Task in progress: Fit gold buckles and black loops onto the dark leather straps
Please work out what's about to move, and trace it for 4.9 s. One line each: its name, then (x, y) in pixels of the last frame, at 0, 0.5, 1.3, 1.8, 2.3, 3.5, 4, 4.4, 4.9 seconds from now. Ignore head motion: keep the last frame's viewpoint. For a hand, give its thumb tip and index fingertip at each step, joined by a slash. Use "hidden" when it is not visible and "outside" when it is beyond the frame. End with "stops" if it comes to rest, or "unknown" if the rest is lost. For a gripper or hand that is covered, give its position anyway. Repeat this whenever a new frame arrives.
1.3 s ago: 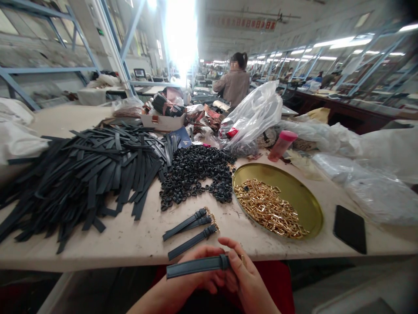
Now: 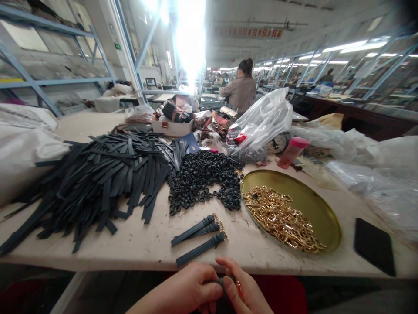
dark leather strap with gold buckle: (220, 284) (191, 235) stops
dark leather strap: hidden hidden (214, 239) (209, 236) (217, 226) hidden hidden hidden (216, 238)
gold buckle: hidden hidden hidden hidden hidden hidden (243, 194) (245, 199) (225, 245)
left hand: (221, 291)/(224, 302) (176, 208)/(178, 207) (192, 246)/(195, 251) (212, 233)/(216, 235) (214, 233)/(217, 236) unknown
right hand: (223, 281)/(214, 264) (208, 229)/(208, 217) (227, 223)/(225, 216) (229, 204)/(228, 204) (228, 206)/(228, 210) (247, 207)/(244, 202) (247, 193)/(246, 195) (246, 195)/(245, 198) (223, 247)/(225, 251)

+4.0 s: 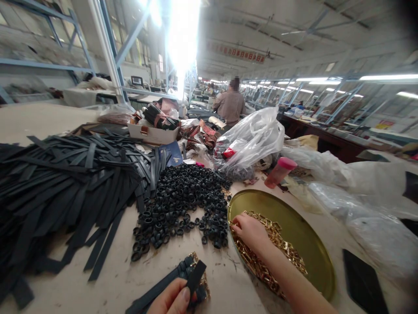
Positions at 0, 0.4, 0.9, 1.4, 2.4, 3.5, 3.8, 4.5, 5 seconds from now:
dark leather strap: hidden hidden outside outside outside (179, 293) (183, 289) outside outside
gold buckle: (231, 226) (235, 237) outside outside outside (181, 307) (177, 293) outside outside
small black loop: hidden hidden hidden hidden hidden (201, 237) (194, 265) outside outside
right hand: (236, 224)/(236, 227) (236, 230)/(235, 235) outside outside outside (205, 240)/(202, 244) (196, 267)/(195, 272) outside outside

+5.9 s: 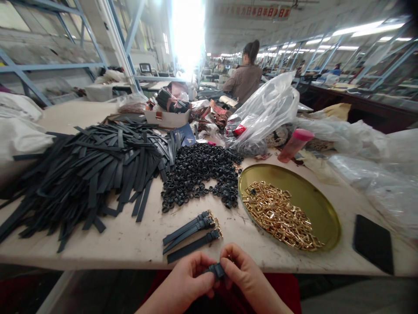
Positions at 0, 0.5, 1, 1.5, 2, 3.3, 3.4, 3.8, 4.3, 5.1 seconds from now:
dark leather strap: (214, 270) (216, 287) (215, 283) (219, 300) (220, 307) (184, 244) stops
dark leather strap: (144, 201) (144, 201) (144, 201) (144, 201) (144, 201) (144, 189) (145, 187) (166, 245) (186, 228) (177, 224)
gold buckle: (228, 259) hidden hidden hidden hidden hidden hidden (214, 227) stops
left hand: (218, 278)/(219, 271) (223, 303)/(222, 294) (218, 296)/(221, 288) outside/(223, 303) outside/(233, 307) (144, 199)/(145, 197) (140, 201)/(143, 200) (164, 239)/(163, 243) (189, 238)/(195, 242) (174, 212)/(179, 209)
right hand: (220, 260)/(223, 265) (223, 282)/(224, 286) (220, 286)/(220, 284) (227, 305)/(221, 307) (226, 308)/(220, 307) (193, 238)/(193, 219) (193, 238)/(194, 217) (184, 282)/(180, 263) (213, 209)/(206, 213) (211, 210)/(208, 208)

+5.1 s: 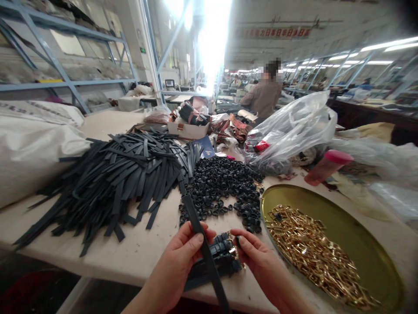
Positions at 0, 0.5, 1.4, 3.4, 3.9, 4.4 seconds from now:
dark leather strap: (205, 249) outside (238, 291) (248, 268) hidden hidden
small black loop: (237, 241) (262, 277) (257, 278) hidden hidden hidden
gold buckle: hidden hidden hidden hidden (267, 219) (264, 242)
left hand: (202, 235)/(206, 231) outside (237, 288)/(241, 283) unknown
right hand: (239, 236)/(232, 231) (267, 275)/(260, 264) (258, 273)/(258, 278) (244, 279)/(244, 277) (271, 223)/(269, 228) (269, 245)/(268, 247)

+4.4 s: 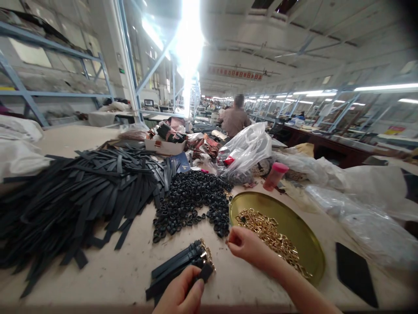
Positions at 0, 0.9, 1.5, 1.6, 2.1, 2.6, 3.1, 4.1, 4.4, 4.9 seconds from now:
dark leather strap: hidden (207, 276) (206, 291) (210, 293) (218, 293) (216, 293) (217, 291) (211, 268) (209, 271) (206, 281)
gold buckle: (228, 241) (215, 278) (213, 283) (220, 278) (215, 302) (210, 304) (208, 300) (208, 270) (207, 275) (206, 284)
small black loop: hidden hidden hidden hidden hidden hidden hidden hidden (226, 232) (223, 244)
right hand: (232, 243)/(231, 245) (218, 275)/(218, 277) (218, 277)/(215, 278) (223, 273)/(219, 276) (221, 292)/(218, 303) (219, 287)/(217, 300) (213, 293)/(214, 296) (220, 257)/(216, 262) (230, 234)/(229, 237) (224, 246)/(223, 253)

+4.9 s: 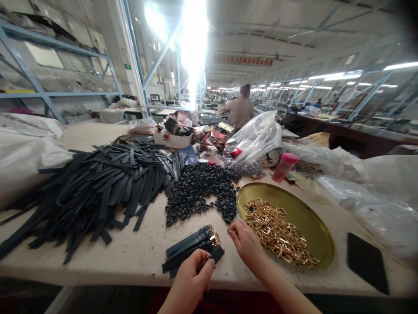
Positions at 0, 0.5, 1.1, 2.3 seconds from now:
dark leather strap: (214, 256) (215, 268) (213, 259) (216, 294)
gold buckle: (214, 260) (212, 268) (216, 258) (225, 282)
small black loop: (230, 228) (223, 262) (222, 256) (220, 288)
left hand: (215, 258)/(212, 266) (217, 270)/(218, 281) (215, 260)/(214, 258) (220, 287)/(216, 291)
right hand: (231, 229)/(230, 236) (226, 259)/(225, 261) (224, 256)/(220, 253) (226, 287)/(226, 294)

